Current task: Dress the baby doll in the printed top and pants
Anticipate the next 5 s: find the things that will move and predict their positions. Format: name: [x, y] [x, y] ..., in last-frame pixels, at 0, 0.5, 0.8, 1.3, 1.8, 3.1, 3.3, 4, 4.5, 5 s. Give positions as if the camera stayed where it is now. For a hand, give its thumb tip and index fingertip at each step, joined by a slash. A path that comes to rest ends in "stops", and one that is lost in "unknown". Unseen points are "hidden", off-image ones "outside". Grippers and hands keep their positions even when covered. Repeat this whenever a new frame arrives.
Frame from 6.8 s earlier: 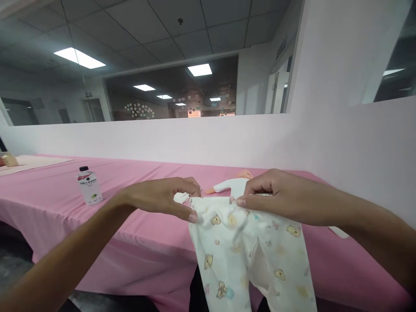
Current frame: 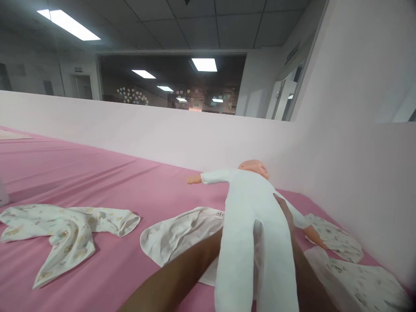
baby doll with white cloth body: hidden hidden [230, 231] [228, 231] hidden [229, 235] [230, 235] [227, 233] [223, 238] [221, 234]
printed long-sleeved baby top: [188, 234] [188, 234] [188, 234] [172, 239] [170, 229] [192, 232] [199, 235] [255, 266] [251, 265] [250, 267]

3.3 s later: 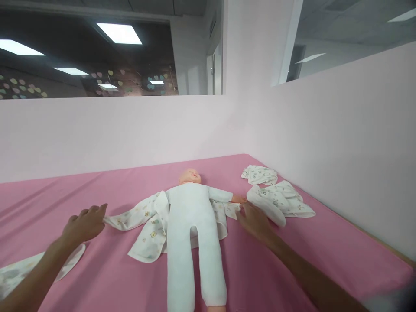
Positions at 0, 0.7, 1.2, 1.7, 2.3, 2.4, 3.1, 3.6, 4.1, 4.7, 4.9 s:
baby doll with white cloth body: [191, 208] [190, 208] [181, 214] [180, 211] [173, 212] [173, 212] [176, 222] stops
printed long-sleeved baby top: [156, 224] [215, 220] [213, 221] [213, 223] [213, 221] [214, 220] [200, 216] [188, 220] [164, 214] [171, 216] [169, 225]
left hand: [101, 219]/[109, 207] [224, 198]/[222, 188] [215, 187]/[214, 181] [221, 193]/[218, 183] [218, 204]/[214, 199] [219, 202]/[213, 197] [156, 211]/[156, 209] [151, 203]/[146, 213] [167, 220]/[169, 207] [166, 225]/[172, 210] [173, 204]/[168, 197]
right hand: [237, 210]/[237, 211] [248, 199]/[249, 206] [243, 193]/[245, 190] [226, 195]/[228, 197] [231, 192]/[231, 189] [226, 192]/[225, 188] [217, 228]/[215, 224] [202, 212]/[205, 218] [181, 224]/[180, 214] [194, 221]/[192, 207] [187, 212]/[186, 201]

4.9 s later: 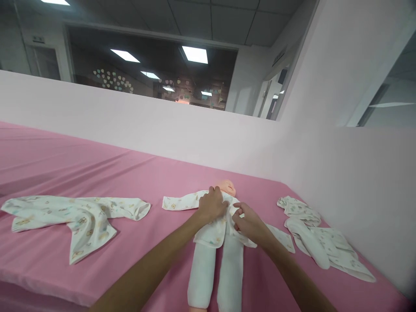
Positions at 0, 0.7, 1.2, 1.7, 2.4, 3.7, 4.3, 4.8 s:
printed long-sleeved baby top: [225, 217] [220, 215] [217, 215] [217, 216] [216, 218] [216, 218] [221, 211] [224, 210]
left hand: [226, 202]/[220, 195] [216, 193]/[216, 196] [219, 193]/[218, 195] [215, 194]/[215, 195] [216, 194]/[216, 196] [217, 196]/[214, 200] [216, 204]/[217, 198] [218, 205]/[217, 206]
right hand: [238, 213]/[235, 204] [229, 199]/[230, 200] [229, 190]/[227, 192] [223, 192]/[220, 191] [221, 192]/[219, 192] [222, 200]/[219, 192] [227, 212]/[226, 203] [230, 211]/[228, 211]

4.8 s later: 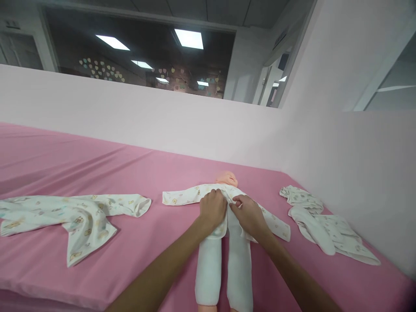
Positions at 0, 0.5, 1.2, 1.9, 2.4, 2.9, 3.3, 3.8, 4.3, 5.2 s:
printed long-sleeved baby top: [228, 204] [227, 199] [227, 200] [224, 201] [224, 206] [230, 201] [231, 201] [229, 195] [230, 195] [228, 200]
left hand: [222, 198]/[220, 200] [217, 198]/[219, 200] [225, 198]/[226, 201] [222, 195]/[223, 200] [222, 193]/[222, 200] [227, 214]/[224, 212] [215, 223]/[225, 211] [218, 197]/[220, 202] [216, 197]/[218, 197] [220, 215]/[226, 218]
right hand: [235, 204]/[233, 204] [237, 204]/[232, 202] [233, 196]/[230, 195] [226, 205]/[219, 200] [228, 202]/[225, 192] [246, 216]/[239, 211] [250, 217]/[245, 207] [247, 210]/[247, 217] [251, 210]/[250, 215] [236, 215]/[230, 206]

